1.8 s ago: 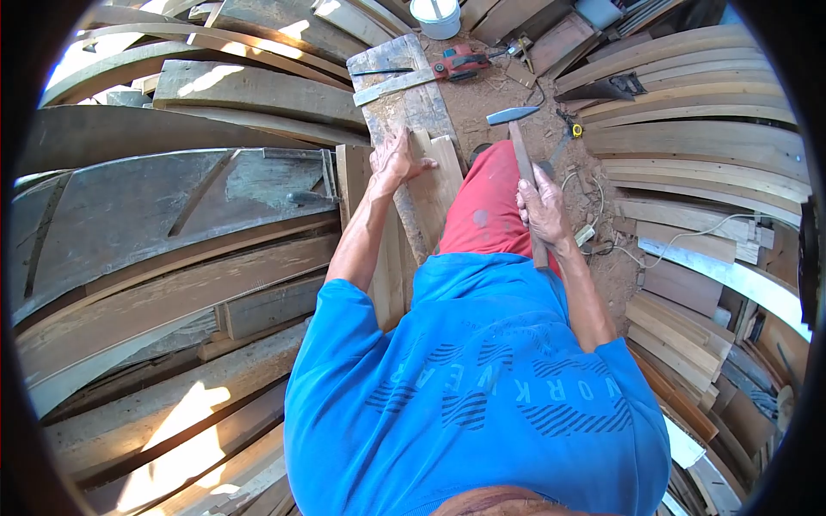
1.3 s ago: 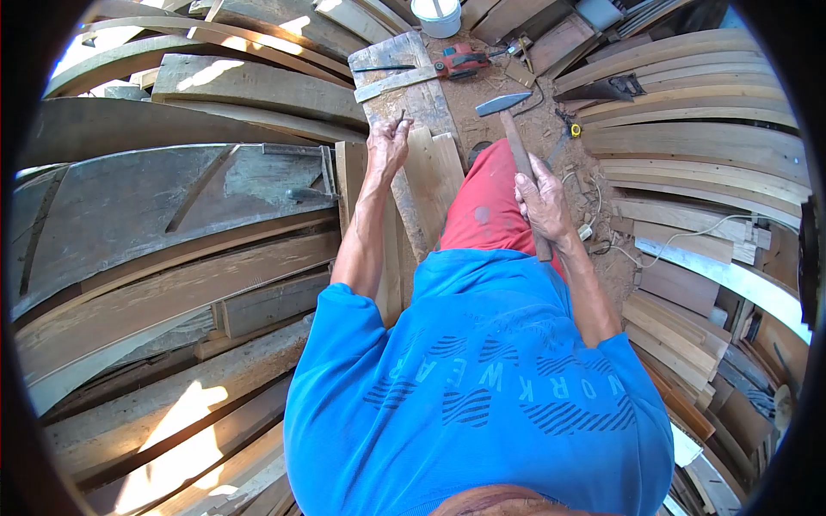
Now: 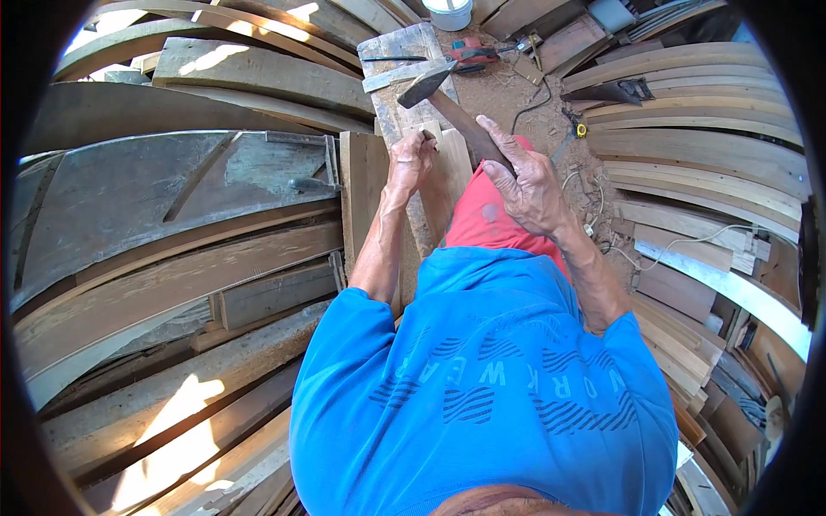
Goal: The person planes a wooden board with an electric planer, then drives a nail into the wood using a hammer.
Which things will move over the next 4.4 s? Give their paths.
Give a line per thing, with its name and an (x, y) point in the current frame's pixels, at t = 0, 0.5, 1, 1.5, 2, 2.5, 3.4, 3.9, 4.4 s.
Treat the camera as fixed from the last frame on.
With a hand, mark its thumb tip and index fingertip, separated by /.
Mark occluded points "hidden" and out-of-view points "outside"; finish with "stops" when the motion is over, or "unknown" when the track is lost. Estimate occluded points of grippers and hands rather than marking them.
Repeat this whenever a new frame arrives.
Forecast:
wooden-handled hammer: (471, 130) (476, 130) (464, 128) (493, 93) (475, 130) (524, 151) (517, 157) (512, 146) (529, 126)
long dark metal nail: (429, 138) (430, 134) (430, 137) (430, 134) (432, 139) (426, 133) (421, 143) (405, 137) (425, 136)
left hand: (431, 142)/(432, 142) (431, 141)/(429, 142) (429, 140)/(427, 142) (429, 141)/(430, 141) (433, 141)/(433, 142) (426, 128)/(424, 132) (428, 142)/(428, 153) (410, 141)/(405, 139) (425, 134)/(424, 134)
right hand: (488, 164)/(485, 118) (489, 160)/(488, 117) (484, 153)/(476, 112) (491, 124)/(501, 73) (489, 155)/(485, 120) (499, 162)/(497, 169) (495, 171)/(497, 174) (493, 161)/(495, 166) (526, 154)/(520, 126)

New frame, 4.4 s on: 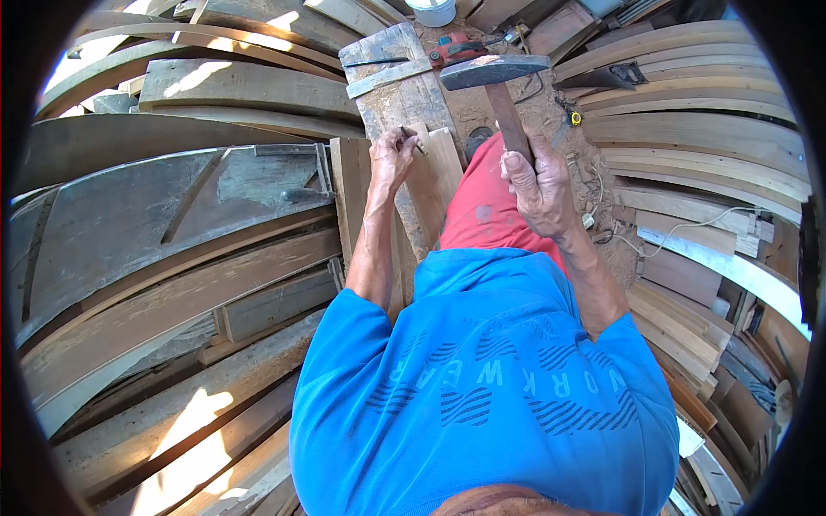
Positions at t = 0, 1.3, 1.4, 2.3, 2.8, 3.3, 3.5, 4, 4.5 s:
wooden-handled hammer: (510, 125) (471, 130) (478, 139) (488, 162) (528, 144) (526, 134) (483, 143) (507, 129) (531, 140)
long dark metal nail: (412, 139) (413, 135) (412, 135) (401, 137) (432, 138) (438, 130) (439, 133) (437, 132) (466, 146)
left hand: (412, 137)/(411, 137) (413, 128)/(410, 137) (413, 126)/(412, 133) (414, 138)/(394, 137) (439, 129)/(429, 136) (441, 137)/(432, 136) (439, 136)/(434, 137) (441, 144)/(432, 144) (461, 154)/(458, 146)
right hand: (507, 156)/(501, 126) (470, 148)/(462, 129) (479, 158)/(469, 144) (490, 178)/(479, 166) (526, 167)/(517, 146) (523, 160)/(520, 139) (488, 160)/(491, 136) (494, 154)/(497, 134) (531, 153)/(521, 149)

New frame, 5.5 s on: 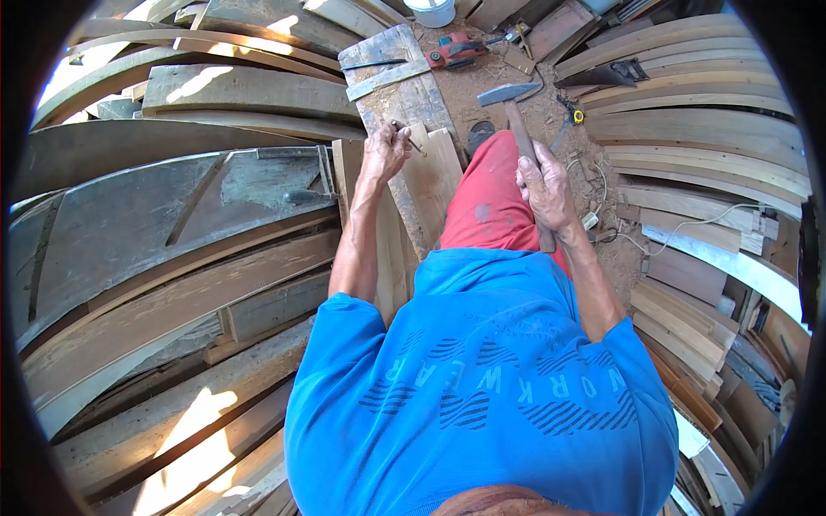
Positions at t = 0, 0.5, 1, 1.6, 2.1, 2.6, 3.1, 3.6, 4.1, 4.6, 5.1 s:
wooden-handled hammer: (524, 142) (477, 109) (453, 116) (464, 88) (480, 103) (521, 125) (525, 135) (502, 134) (485, 115) (468, 101) (457, 99)
long dark metal nail: (408, 139) (413, 138) (419, 137) (420, 134) (419, 138) (414, 118) (407, 127) (399, 135) (391, 145) (414, 138) (420, 136)
left hand: (406, 129)/(405, 135) (411, 130)/(409, 135) (422, 135)/(418, 141) (423, 137)/(419, 141) (421, 128)/(418, 131) (420, 122)/(417, 123) (398, 131)/(398, 130) (425, 178)/(424, 158) (399, 145)/(397, 133) (418, 133)/(415, 136) (426, 130)/(419, 137)
right hand: (522, 156)/(514, 146) (479, 132)/(477, 105) (466, 130)/(456, 101) (466, 105)/(464, 80) (481, 113)/(476, 98) (519, 138)/(514, 119) (523, 146)/(518, 129) (502, 148)/(498, 129) (486, 136)/(484, 111) (472, 125)/(470, 92) (464, 110)/(455, 79)

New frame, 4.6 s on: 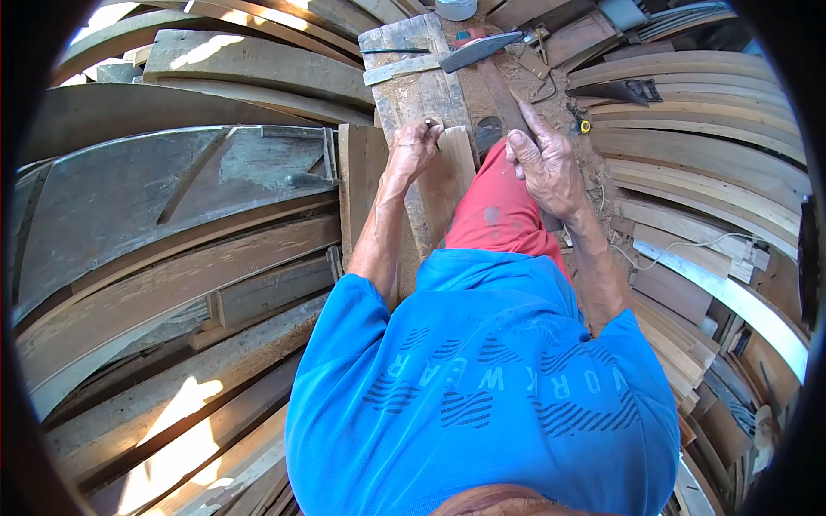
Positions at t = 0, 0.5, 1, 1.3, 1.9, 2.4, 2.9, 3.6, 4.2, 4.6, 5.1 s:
wooden-handled hammer: (507, 107) (487, 100) (479, 105) (492, 82) (478, 76) (498, 102) (520, 123) (509, 109) (504, 109) (472, 119) (478, 64)
long dark metal nail: (432, 133) (437, 131) (437, 131) (437, 129) (436, 128) hidden hidden (410, 126) (430, 137) (433, 134) (435, 130)
left hand: (437, 128)/(433, 130) (445, 125)/(435, 131) (444, 123)/(435, 129) (444, 114)/(436, 117) (441, 124)/(432, 126) (439, 106)/(428, 109) (429, 165)/(431, 152) (417, 123)/(422, 115) (429, 133)/(431, 132) (436, 128)/(431, 131) (436, 128)/(431, 133)
right hand: (510, 133)/(508, 98) (493, 112)/(487, 79) (487, 100)/(474, 72) (494, 96)/(488, 77) (483, 88)/(472, 60) (498, 107)/(492, 93) (520, 134)/(517, 118) (512, 128)/(511, 103) (511, 138)/(509, 102) (487, 132)/(476, 104) (480, 77)/(474, 59)

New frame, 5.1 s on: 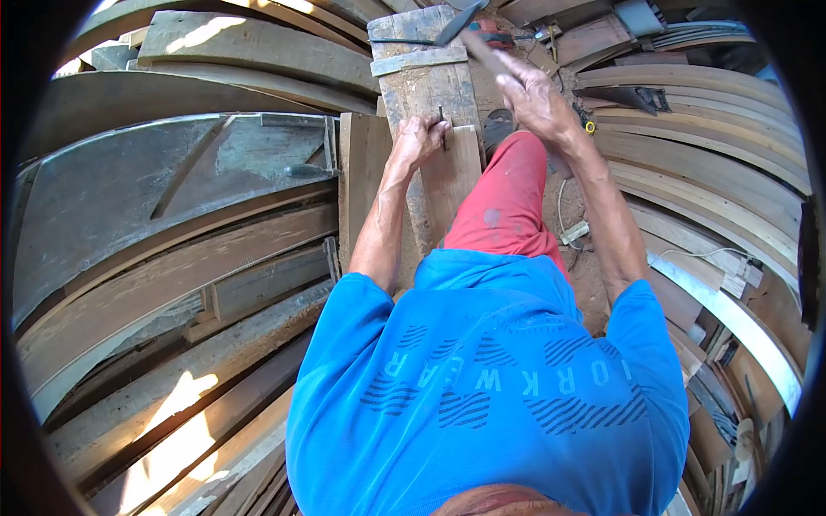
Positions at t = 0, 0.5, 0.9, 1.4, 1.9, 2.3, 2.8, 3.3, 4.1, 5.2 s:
wooden-handled hammer: (497, 67) (480, 100) (515, 98) (526, 118) (473, 96) (483, 59) (493, 85) (516, 129) (513, 142) (527, 141)
long dark metal nail: (443, 128) (441, 128) (435, 131) (440, 134) (443, 129) (443, 127) (437, 143) (428, 139) (415, 132) (468, 129)
left hand: (444, 126)/(439, 130) (446, 122)/(441, 124) (433, 116)/(430, 123) (438, 109)/(429, 114) (445, 113)/(438, 117) (447, 115)/(438, 120) (436, 128)/(428, 130) (449, 176)/(453, 163) (424, 130)/(422, 130) (466, 136)/(464, 133)
right hand: (499, 82)/(492, 60) (484, 105)/(475, 81) (515, 108)/(512, 94) (525, 128)/(521, 109) (480, 95)/(460, 74) (493, 68)/(481, 46) (500, 96)/(490, 73) (516, 143)/(513, 124) (510, 150)/(508, 130) (530, 163)/(534, 131)

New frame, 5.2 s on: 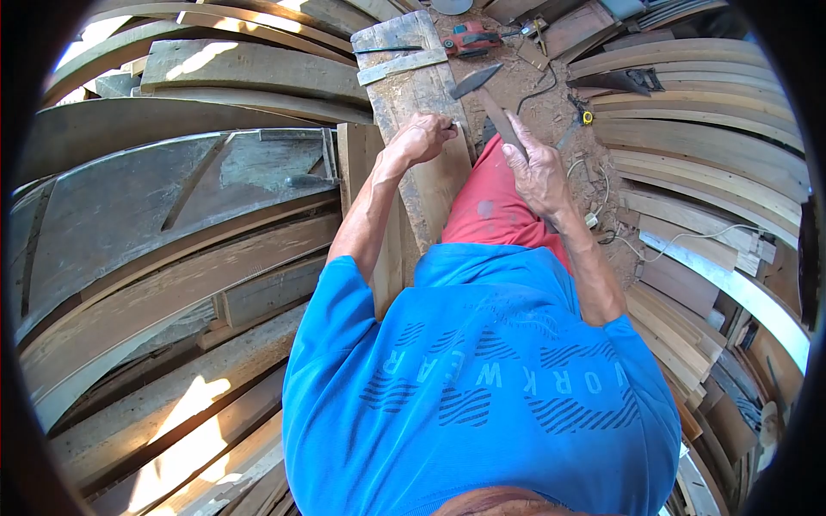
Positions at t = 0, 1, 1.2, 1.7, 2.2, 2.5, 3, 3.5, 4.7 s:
wooden-handled hammer: (503, 126) (523, 144) (527, 144) (503, 106) (465, 123) (463, 119) (507, 131) (509, 119) (511, 121)
long dark metal nail: (453, 125) (466, 121) (432, 125) (422, 133) (426, 136) (427, 132) (415, 137) (431, 131) (441, 129)
left hand: (451, 132)/(449, 130) (463, 133)/(456, 127) (433, 130)/(425, 128) (421, 130)/(418, 129) (430, 132)/(427, 132) (432, 128)/(428, 130) (415, 135)/(417, 136) (431, 133)/(431, 130) (440, 132)/(439, 134)
right hand: (508, 148)/(510, 117) (521, 157)/(519, 135) (526, 159)/(524, 136) (507, 131)/(508, 99) (480, 138)/(469, 109) (477, 134)/(472, 108) (511, 149)/(507, 123) (512, 144)/(514, 112) (503, 147)/(511, 113)

